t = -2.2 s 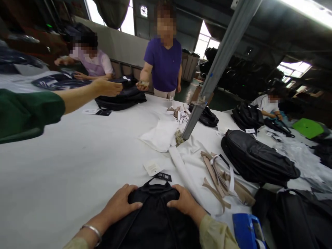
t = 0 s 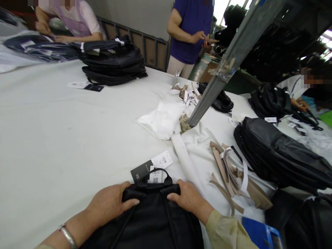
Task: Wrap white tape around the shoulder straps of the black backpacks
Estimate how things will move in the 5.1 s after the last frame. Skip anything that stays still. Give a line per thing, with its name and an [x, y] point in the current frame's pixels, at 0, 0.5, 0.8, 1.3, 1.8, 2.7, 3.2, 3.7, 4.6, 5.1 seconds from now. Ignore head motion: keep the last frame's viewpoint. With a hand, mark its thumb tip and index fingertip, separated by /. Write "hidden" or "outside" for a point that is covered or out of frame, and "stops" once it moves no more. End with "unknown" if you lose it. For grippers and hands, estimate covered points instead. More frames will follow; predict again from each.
black backpack with hang tags: [149, 225] [146, 227] [144, 241] outside outside outside outside outside outside outside
left hand: [135, 199]/[130, 193] [134, 199]/[146, 183] [142, 205]/[154, 190] unknown
right hand: [168, 196]/[176, 189] [157, 216]/[155, 192] [157, 211]/[155, 190] outside outside outside outside outside outside outside

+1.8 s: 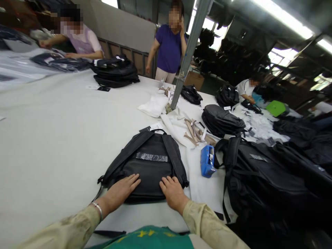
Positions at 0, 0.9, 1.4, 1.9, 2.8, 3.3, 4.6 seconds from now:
black backpack with hang tags: [146, 166] [144, 162] [147, 162] [149, 165] [152, 162] [150, 159] [157, 166]
right hand: [164, 194]/[159, 184] [158, 189]/[162, 175] [184, 168]/[186, 167] [179, 155]/[182, 154] [173, 178]/[174, 173] [179, 169]/[179, 172] [181, 149]/[179, 150]

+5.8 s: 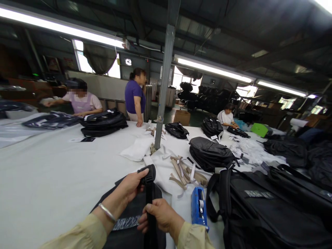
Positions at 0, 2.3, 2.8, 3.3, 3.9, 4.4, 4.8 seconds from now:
black backpack with hang tags: [132, 221] hidden hidden [125, 219] [115, 239] [117, 236] [117, 232]
white and tan tape strip: hidden [177, 167] [175, 164] [170, 218] [174, 234] [152, 247] [149, 234]
right hand: [146, 205]/[143, 210] [176, 178]/[174, 178] [173, 170]/[173, 170] [183, 210]/[184, 208] [179, 218]/[181, 218] [161, 224]/[161, 223] [154, 221]/[155, 219]

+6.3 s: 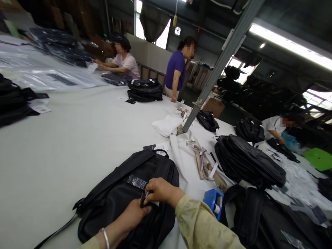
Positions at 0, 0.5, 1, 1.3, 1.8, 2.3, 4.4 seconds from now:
white and tan tape strip: [149, 199] [148, 201] [148, 200] [149, 202] [149, 205] [146, 197] [153, 199]
left hand: [152, 209]/[153, 206] [148, 210]/[150, 208] [149, 202]/[151, 200] [147, 198]/[146, 208] [146, 201]/[148, 209] [148, 198]/[150, 202] [155, 197]/[155, 204]
right hand: [144, 203]/[147, 197] [143, 200]/[136, 195] [141, 193]/[140, 194] [141, 195]/[140, 196] [143, 202]/[145, 202] [146, 202]/[143, 200] [156, 202]/[162, 201]

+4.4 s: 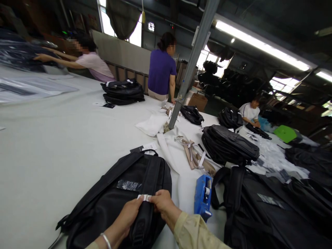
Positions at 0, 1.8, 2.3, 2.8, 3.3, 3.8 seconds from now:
black backpack with hang tags: [121, 198] hidden [130, 188] [122, 200] stops
right hand: [149, 200]/[155, 197] [210, 206]/[210, 209] [204, 218]/[209, 224] [149, 200]/[149, 203] [148, 200]/[149, 202] [146, 200]/[153, 203]

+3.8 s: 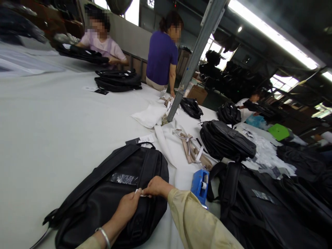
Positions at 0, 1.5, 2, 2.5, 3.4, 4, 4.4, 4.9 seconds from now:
black backpack with hang tags: [115, 194] hidden [143, 173] [124, 199] [126, 212] [128, 203] [124, 213] [127, 209]
white and tan tape strip: [141, 193] [146, 212] stops

